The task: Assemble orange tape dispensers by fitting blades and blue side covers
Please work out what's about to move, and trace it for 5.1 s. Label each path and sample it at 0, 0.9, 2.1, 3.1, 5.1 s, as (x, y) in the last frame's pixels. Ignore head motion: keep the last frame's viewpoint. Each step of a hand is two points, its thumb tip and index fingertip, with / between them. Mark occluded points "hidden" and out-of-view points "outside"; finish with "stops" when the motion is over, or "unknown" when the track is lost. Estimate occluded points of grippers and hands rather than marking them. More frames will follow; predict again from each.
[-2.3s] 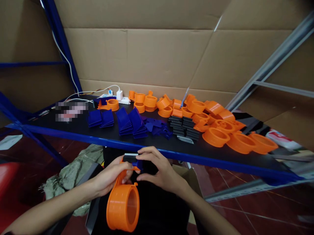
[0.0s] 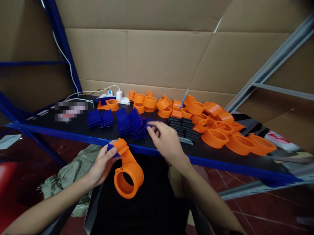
orange tape dispenser body: (127, 171) (127, 169) (124, 166) (127, 166) (112, 133)
small blue side cover: (112, 150) (115, 150) (110, 145) (106, 144) (82, 132)
curved blue cover plate: (94, 117) (94, 117) hidden (124, 144) (106, 122)
left hand: (116, 146)/(119, 141) (120, 147)/(120, 141) (113, 141)/(117, 138) (110, 140)/(117, 139) (90, 137)/(96, 128)
right hand: (148, 129)/(147, 127) (125, 112)/(128, 111) unknown

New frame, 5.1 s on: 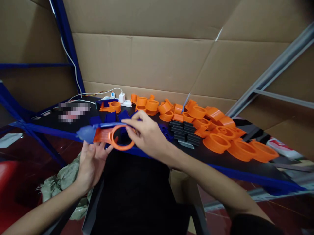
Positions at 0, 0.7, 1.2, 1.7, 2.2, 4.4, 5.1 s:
orange tape dispenser body: (115, 136) (111, 100) (112, 102) stops
curved blue cover plate: (111, 125) (106, 92) (108, 93) (111, 93) stops
orange tape dispenser body: (140, 101) (140, 101) (140, 101) (140, 101) (140, 101) (140, 101) (136, 91)
orange tape dispenser body: (217, 143) (217, 143) (217, 143) (217, 143) hidden (211, 138) (212, 139)
left hand: (94, 139)/(100, 130) (120, 149)/(128, 148) (123, 151)/(131, 153) (125, 155)/(132, 158) (132, 161)/(137, 165) (136, 165)/(140, 171) (133, 163)/(139, 169)
right hand: (129, 127)/(122, 120) (116, 95)/(118, 96) (115, 96)/(119, 94) (126, 93)/(127, 93) (187, 140)/(183, 138) (197, 120)/(198, 120) (138, 95)/(139, 94)

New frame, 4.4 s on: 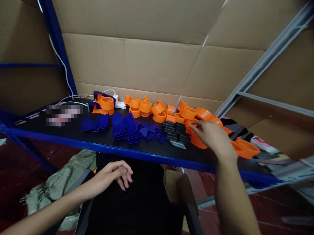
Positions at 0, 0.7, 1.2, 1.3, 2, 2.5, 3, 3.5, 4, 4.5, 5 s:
orange tape dispenser body: (133, 102) (128, 92) (112, 173) (115, 178) (111, 197) (112, 194) (112, 194) (115, 197) (117, 204) stops
serrated metal blade: hidden hidden hidden hidden hidden (175, 144) (176, 143) (163, 155) (131, 163) stops
left hand: (128, 167)/(133, 173) (125, 165)/(131, 171) (100, 152)/(112, 139) (108, 155)/(116, 144) (125, 167)/(126, 163) (125, 166)/(127, 163) (126, 166)/(127, 163) (128, 169)/(129, 165) (131, 175)/(129, 169) (129, 167)/(130, 167) (129, 169)/(130, 167)
right hand: (187, 120)/(188, 120) (130, 96)/(131, 95) unknown

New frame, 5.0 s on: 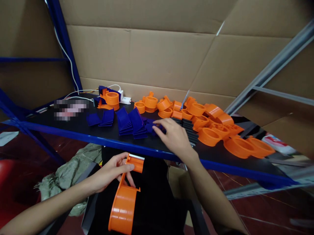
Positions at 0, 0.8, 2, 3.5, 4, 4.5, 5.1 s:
orange tape dispenser body: (125, 198) (126, 197) (134, 193) (116, 189) (120, 189) (123, 188) (122, 192)
serrated metal blade: (137, 157) (138, 157) (133, 151) (127, 148) (126, 147) (125, 146) (128, 148)
black plastic roller: hidden (188, 122) (136, 155) (128, 153) (128, 152) (128, 151) (130, 154)
small blue side cover: hidden hidden hidden (157, 132) (159, 133) (134, 150) (138, 155)
left hand: (135, 164)/(136, 162) (136, 165)/(135, 162) (136, 162)/(135, 158) (127, 151)/(127, 158) (127, 151)/(130, 155) (126, 150)/(131, 154) (128, 151)/(134, 157)
right hand: (156, 127)/(155, 124) (188, 125)/(184, 122) (138, 157)/(140, 152) (160, 132)/(157, 131) (162, 135)/(160, 133) (137, 158)/(138, 153) (140, 160)/(136, 148)

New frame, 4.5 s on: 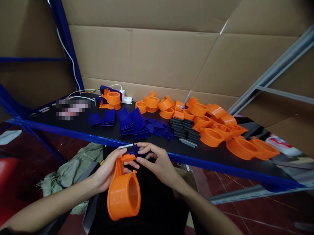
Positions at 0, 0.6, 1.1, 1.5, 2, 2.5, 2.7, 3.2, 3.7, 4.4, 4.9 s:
orange tape dispenser body: (124, 188) (123, 192) (122, 194) (119, 193) (119, 189) (120, 196) (122, 199) (124, 203) (143, 202) (124, 164) (89, 170)
serrated metal blade: (126, 146) (129, 148) (130, 151) (129, 152) (129, 152) (129, 152) (129, 153) (129, 156) (133, 152) hidden hidden
black plastic roller: (129, 151) (131, 153) (131, 156) (131, 156) (131, 156) (130, 157) (129, 157) (129, 161) (135, 158) hidden hidden
small blue side cover: (135, 150) (139, 155) (139, 158) (138, 159) (138, 158) (138, 160) (137, 160) (136, 166) (145, 160) (101, 150) (63, 141)
left hand: (127, 150)/(132, 154) (129, 151)/(135, 157) (130, 153)/(132, 159) (130, 154)/(131, 158) (129, 153)/(133, 162) (132, 160)/(132, 158) (134, 161)/(134, 159) (136, 165)/(137, 158) (129, 169)/(139, 152) (94, 158)/(114, 141) (60, 139)/(95, 132)
right hand: (138, 158)/(139, 153) (141, 160)/(138, 148) (140, 164)/(137, 152) (139, 166)/(137, 154) (138, 164)/(137, 152) (137, 167)/(137, 154) (139, 168)/(138, 155) (140, 172)/(136, 161) (153, 164)/(144, 154) (129, 159)/(123, 159) (116, 145)/(112, 153)

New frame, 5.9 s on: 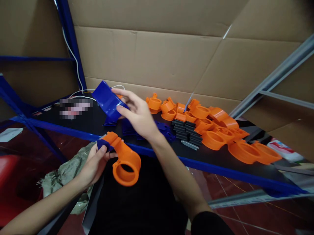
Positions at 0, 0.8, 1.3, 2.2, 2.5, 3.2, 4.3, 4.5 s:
orange tape dispenser body: (123, 159) (131, 165) (132, 167) (122, 197) (121, 204) (125, 174) (137, 97) hidden
serrated metal blade: hidden hidden (108, 148) (111, 192) (110, 200) (97, 150) hidden hidden
small blue side cover: (104, 146) (112, 151) (114, 158) (114, 217) (112, 226) (99, 165) (126, 94) hidden
curved blue cover plate: (109, 101) (136, 152) (137, 156) (141, 200) (141, 208) (129, 163) (135, 91) hidden
left hand: (106, 145)/(112, 139) (120, 153)/(116, 138) (122, 161)/(118, 144) (121, 230)/(133, 173) outside/(134, 179) (112, 165)/(113, 143) (125, 157)/(132, 160) (126, 158)/(133, 162)
right hand: (117, 108)/(111, 94) (148, 152)/(141, 143) (150, 156)/(144, 147) (141, 187)/(144, 180) (141, 192)/(144, 184) (136, 191)/(132, 166) (138, 91)/(141, 93) unknown

